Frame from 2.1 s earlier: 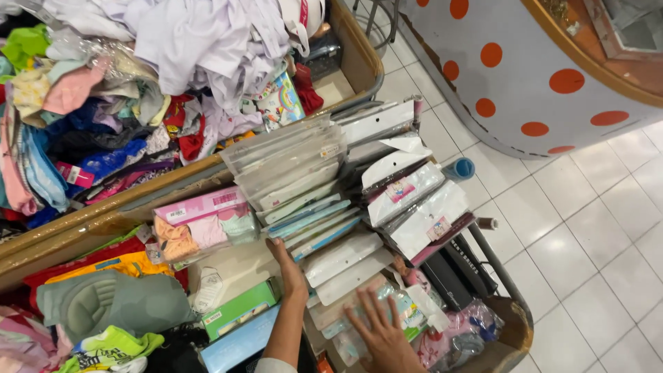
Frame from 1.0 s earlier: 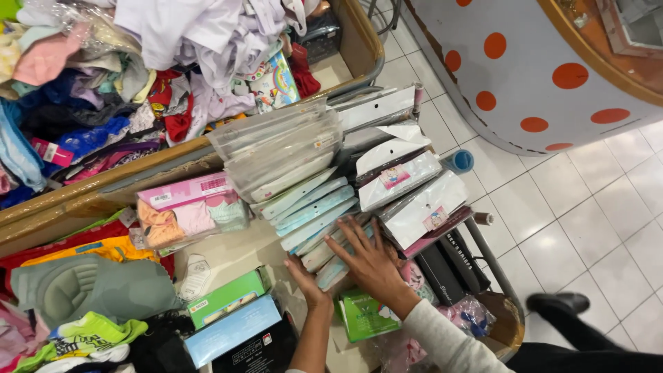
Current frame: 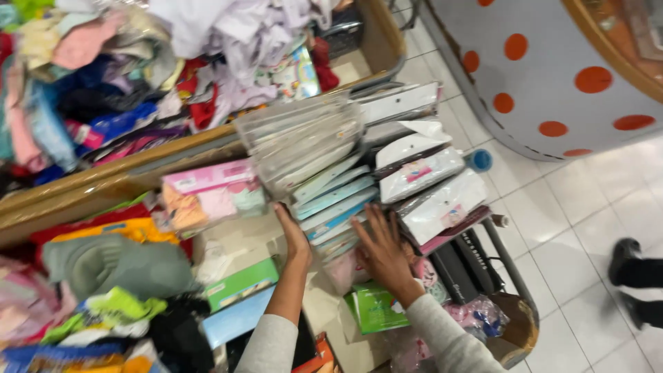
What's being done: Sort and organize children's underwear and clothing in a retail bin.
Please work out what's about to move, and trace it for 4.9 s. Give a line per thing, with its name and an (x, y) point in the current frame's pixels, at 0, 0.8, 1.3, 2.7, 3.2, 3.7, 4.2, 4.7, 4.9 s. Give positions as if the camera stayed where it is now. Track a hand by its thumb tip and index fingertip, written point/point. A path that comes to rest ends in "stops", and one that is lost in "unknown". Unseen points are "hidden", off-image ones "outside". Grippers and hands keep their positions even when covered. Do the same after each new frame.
bunch of flat plastic underwear packets: (342, 252) (356, 240) stops
green rainbow box with window: (242, 285) (242, 285) (234, 268) (254, 246) (268, 255) (262, 252) (232, 186) (239, 192) (251, 228)
pink pack of pastel underwear: (212, 194) (212, 194) (212, 194) (212, 194) (207, 183) (76, 250) (52, 246) (110, 224) (119, 220)
left hand: (277, 208)/(279, 201) (190, 310)/(187, 301) (218, 296)/(202, 287) (173, 257)/(163, 243) (190, 189)/(170, 194) (58, 278)/(73, 263) (26, 289)/(41, 273) (86, 259)/(104, 245) (98, 246)/(117, 235)
right hand: (360, 251)/(353, 218) (261, 286)/(260, 256) (265, 277)/(264, 238) (276, 228)/(276, 233) (290, 237)/(297, 233) (285, 235)/(286, 234) (259, 175)/(255, 180) (256, 186)/(262, 178) (269, 227)/(285, 203)

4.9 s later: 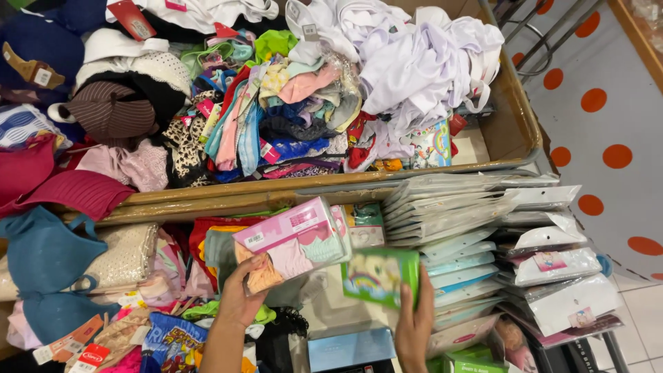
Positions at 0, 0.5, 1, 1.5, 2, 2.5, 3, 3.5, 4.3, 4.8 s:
green rainbow box with window: (380, 278) (360, 251) (356, 217) (361, 218) (361, 215) (352, 207) (352, 212) stops
pink pack of pastel underwear: (290, 243) (351, 214) (351, 246) stops
dark Flyman box with light blue side: (351, 349) (351, 349) (351, 349) (351, 349) (341, 354) (390, 329) (375, 296) (380, 301) stops
black and red briefs box: outside outside outside outside outside outside outside outside (361, 366) (366, 296)
left hand: (256, 258)/(264, 250) (328, 228)/(310, 216) (307, 227)/(307, 216) (315, 222)/(306, 215) (334, 221)/(317, 207) (323, 215)/(306, 207) (327, 222)/(308, 209) (307, 304)/(292, 285) (332, 366)/(311, 343) (333, 311)/(318, 294)
right hand: (409, 285)/(421, 265) (407, 253)/(402, 244) (395, 226)/(398, 218) (386, 234)/(372, 230) (358, 369)/(348, 316) (400, 323)/(388, 317) (369, 291)/(362, 286) (377, 292)/(373, 289) (401, 354)/(400, 336) (413, 302)/(408, 299)

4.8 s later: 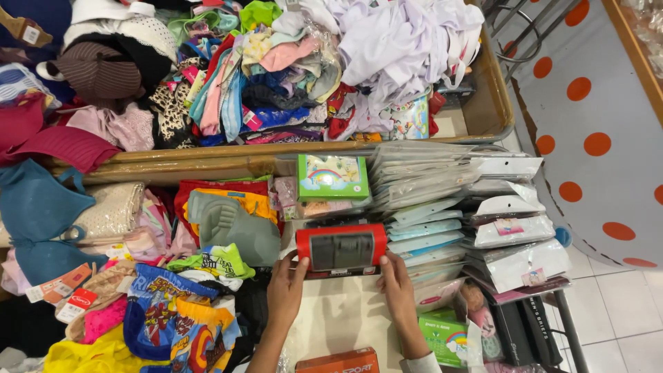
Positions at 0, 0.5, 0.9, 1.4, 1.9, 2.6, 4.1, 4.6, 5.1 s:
dark Flyman box with light blue side: (337, 222) hidden hidden hidden hidden hidden hidden (363, 331) (348, 239)
black and red briefs box: (341, 250) (344, 238) (343, 237) (343, 239) (343, 235) (337, 220) hidden hidden hidden
orange Agree Sport box: (337, 364) (337, 364) (337, 364) outside outside (344, 257) (327, 237) (332, 249) (351, 262)
left hand: (311, 263)/(298, 250) (317, 253)/(307, 248) (326, 249)/(304, 236) (320, 248)/(309, 238) (317, 244)/(305, 236) (285, 238)/(307, 233) (288, 241)/(296, 239) (303, 251)/(307, 247) (286, 235)/(297, 233)
right hand: (387, 260)/(383, 259) (355, 277)/(376, 249) (355, 275)/(374, 248) outside/(355, 345) outside/(346, 351) (370, 250)/(367, 232) (357, 258)/(361, 253) (379, 339)/(391, 331) (367, 253)/(372, 255)

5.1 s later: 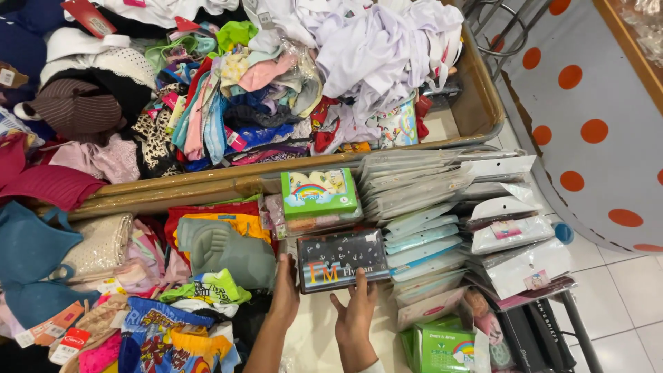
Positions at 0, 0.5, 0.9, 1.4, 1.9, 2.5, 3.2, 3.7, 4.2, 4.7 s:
dark Flyman box with light blue side: (342, 259) (339, 257) (341, 255) (355, 261) (355, 261) (355, 261) (355, 261) (336, 249) stops
left hand: (279, 258)/(291, 253) (288, 244)/(307, 243) (284, 242)/(300, 242) (270, 247)/(290, 243) (257, 358)/(270, 348) outside/(252, 361) (270, 370)/(259, 354) (329, 266)/(303, 246) (326, 261)/(298, 242) (312, 258)/(279, 244)
right hand: (363, 272)/(368, 272) (387, 257)/(363, 237) (388, 273)/(369, 262) (374, 278)/(368, 277) outside (533, 358)/(547, 334) (479, 346)/(484, 329) (352, 290)/(360, 290) (341, 278)/(348, 273) (376, 325)/(382, 309)

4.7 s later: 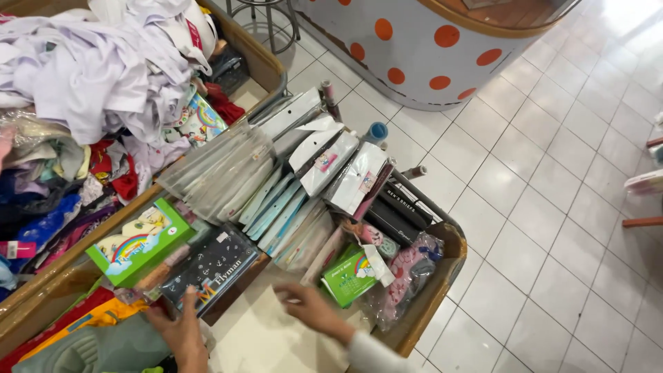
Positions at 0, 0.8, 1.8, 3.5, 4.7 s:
green rainbow box with white tag: (350, 276) (350, 264) (337, 257) stops
clear bag of pink garments: (406, 280) (396, 281) (383, 297) hidden hidden
gray-green bra: (98, 350) (98, 350) (98, 350) (98, 350) outside
left hand: (193, 293)/(156, 303) (349, 277)/(333, 281) (304, 261)/(319, 250) outside outside
right hand: (287, 302)/(287, 285) (419, 265)/(409, 263) (358, 247)/(328, 236) (306, 320)/(297, 311) outside

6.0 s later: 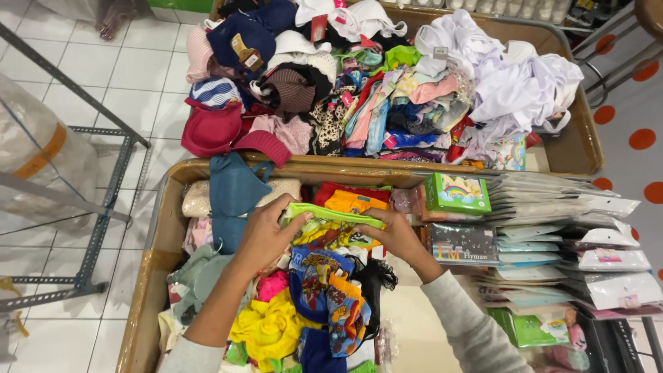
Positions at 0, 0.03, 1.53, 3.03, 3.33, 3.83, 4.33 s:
lime green printed briefs: (331, 217) (330, 218) (314, 259) (322, 196) hidden hidden hidden
blue superhero print briefs: (313, 278) (313, 278) (322, 289) (330, 234) (347, 230) (310, 239) (325, 338)
orange superhero print briefs: (347, 313) (347, 313) (347, 313) (404, 297) (405, 332) (434, 279) (390, 280)
left hand: (310, 216)/(297, 212) (307, 217)/(292, 213) (334, 321)/(326, 269) (321, 238)/(317, 228) (333, 235)/(331, 224) (290, 250)/(284, 243) (333, 308)/(311, 272)
right hand: (356, 231)/(358, 223) (355, 230)/(357, 223) (328, 294)/(343, 276) (430, 315)/(431, 299) (416, 310)/(402, 290) (447, 269)/(440, 252) (412, 304)/(404, 270)

